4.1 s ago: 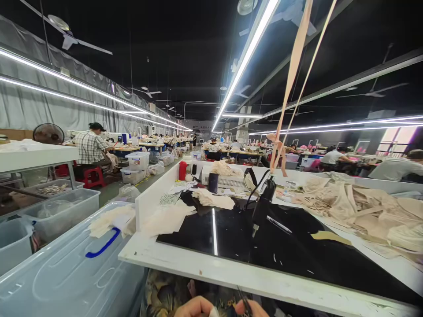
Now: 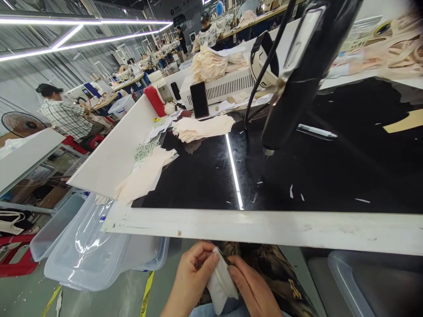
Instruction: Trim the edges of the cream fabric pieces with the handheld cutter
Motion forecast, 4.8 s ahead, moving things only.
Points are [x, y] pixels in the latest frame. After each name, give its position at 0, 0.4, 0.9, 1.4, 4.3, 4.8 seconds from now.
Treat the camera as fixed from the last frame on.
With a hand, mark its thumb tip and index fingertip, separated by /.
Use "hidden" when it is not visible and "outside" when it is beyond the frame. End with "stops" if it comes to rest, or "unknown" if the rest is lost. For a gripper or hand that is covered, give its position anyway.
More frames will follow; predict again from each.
cream fabric piece: [221, 284] [219, 284] [216, 282] [209, 281] hidden hidden

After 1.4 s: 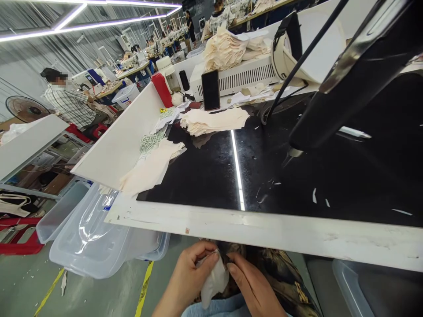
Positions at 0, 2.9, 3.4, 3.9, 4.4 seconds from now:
cream fabric piece: [215, 281] hidden hidden [208, 178] [211, 146]

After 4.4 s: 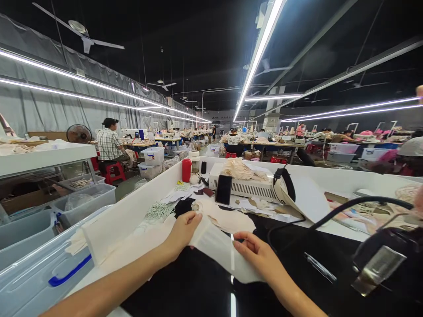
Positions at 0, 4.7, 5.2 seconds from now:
cream fabric piece: [219, 248] outside outside
left hand: [207, 210]/[203, 227] [230, 296]/[212, 303] outside

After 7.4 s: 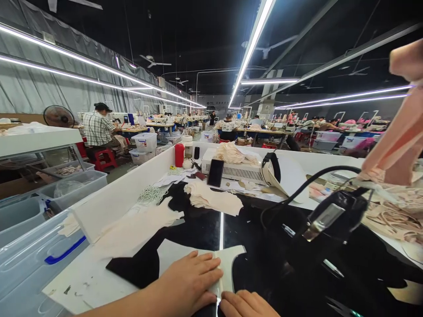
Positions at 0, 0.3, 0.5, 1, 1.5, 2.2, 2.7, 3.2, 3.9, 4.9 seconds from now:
black handheld electric cutter: [325, 227] [325, 227] [325, 227] [319, 242] [313, 257] [299, 257] [295, 252] [296, 253] stops
left hand: [218, 304]/[225, 276] [219, 305]/[226, 276] [218, 304]/[226, 280] [216, 311]/[228, 290] [225, 299]/[226, 298] [228, 300]/[230, 312] [227, 302]/[233, 314] [233, 293]/[234, 304] [229, 306]/[237, 306] [228, 308]/[234, 306]

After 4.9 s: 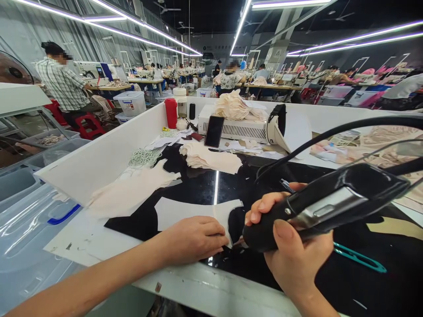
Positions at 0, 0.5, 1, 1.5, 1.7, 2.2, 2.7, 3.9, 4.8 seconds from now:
cream fabric piece: [197, 214] [197, 213] [197, 213] [197, 213] [197, 213] [197, 213] [197, 213] [196, 213] [185, 219]
black handheld electric cutter: [321, 208] [318, 206] [317, 204] [317, 203] [319, 206] [317, 206] [318, 202] [307, 203] [314, 178]
left hand: [224, 248]/[230, 246] [225, 248]/[229, 247] [224, 249]/[229, 247] [225, 249]/[231, 246] [224, 248]/[230, 246] [224, 248]/[228, 244] [223, 247]/[229, 245] [223, 247]/[229, 245] [236, 237]/[242, 230]
right hand: [272, 214]/[292, 190] [271, 212]/[291, 187] [270, 207]/[290, 184] [269, 209]/[290, 185] [270, 211]/[290, 186] [267, 209]/[288, 186] [269, 205]/[291, 184] [260, 203]/[283, 182] [273, 179]/[292, 180]

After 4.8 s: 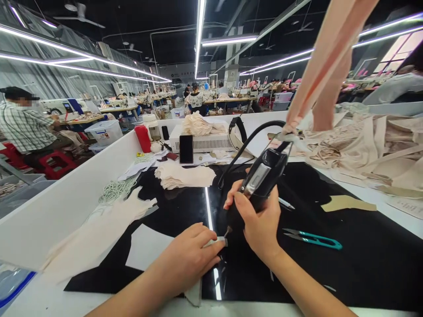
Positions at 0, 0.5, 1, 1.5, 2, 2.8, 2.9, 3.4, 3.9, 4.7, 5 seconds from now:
black handheld electric cutter: [259, 183] [255, 184] [261, 182] [259, 184] [261, 191] [254, 187] [251, 189] [260, 187] [262, 191] [263, 194] [269, 199]
left hand: [220, 256]/[224, 246] [215, 257]/[222, 243] [214, 257]/[221, 242] [215, 255]/[222, 242] [212, 254]/[220, 246] [211, 256]/[216, 252] [211, 256]/[216, 252] [210, 256]/[216, 252] [209, 255]/[215, 252] [209, 257]/[215, 252] [201, 259]/[214, 250]
right hand: [231, 190]/[245, 188] [229, 191]/[243, 186] [231, 190]/[247, 187] [231, 191]/[245, 187] [232, 197]/[248, 192] [229, 193]/[243, 188] [225, 194]/[239, 189] [232, 194]/[244, 188] [232, 197]/[246, 193] [233, 201]/[248, 192] [235, 206]/[252, 197]

